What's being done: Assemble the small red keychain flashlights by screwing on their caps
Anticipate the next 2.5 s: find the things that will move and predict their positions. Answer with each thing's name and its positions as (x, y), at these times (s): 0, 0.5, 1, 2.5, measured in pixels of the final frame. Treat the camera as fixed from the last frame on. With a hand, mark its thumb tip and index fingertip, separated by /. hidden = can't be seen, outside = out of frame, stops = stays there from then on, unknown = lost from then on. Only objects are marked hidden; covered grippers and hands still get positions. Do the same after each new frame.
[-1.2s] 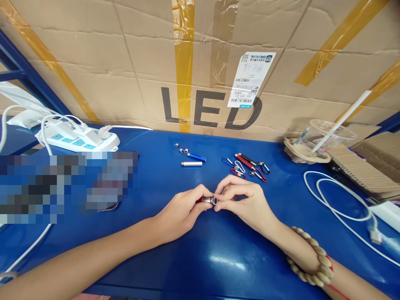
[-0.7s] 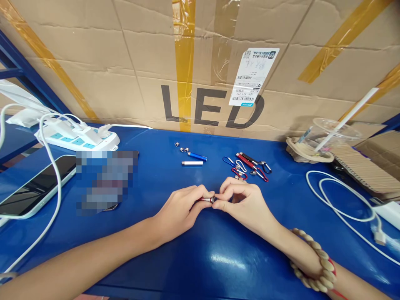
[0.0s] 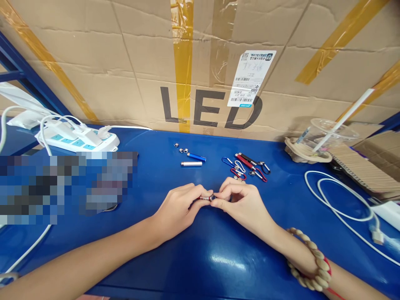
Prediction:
small flashlight end cap: (212, 197) (213, 196) (213, 193) (217, 204)
left hand: (207, 198)/(209, 203) (208, 198)/(212, 199) (208, 195)/(214, 190) (216, 205)/(208, 211)
right hand: (209, 201)/(220, 206) (210, 200)/(221, 206) (214, 196)/(216, 199) (216, 208)/(219, 211)

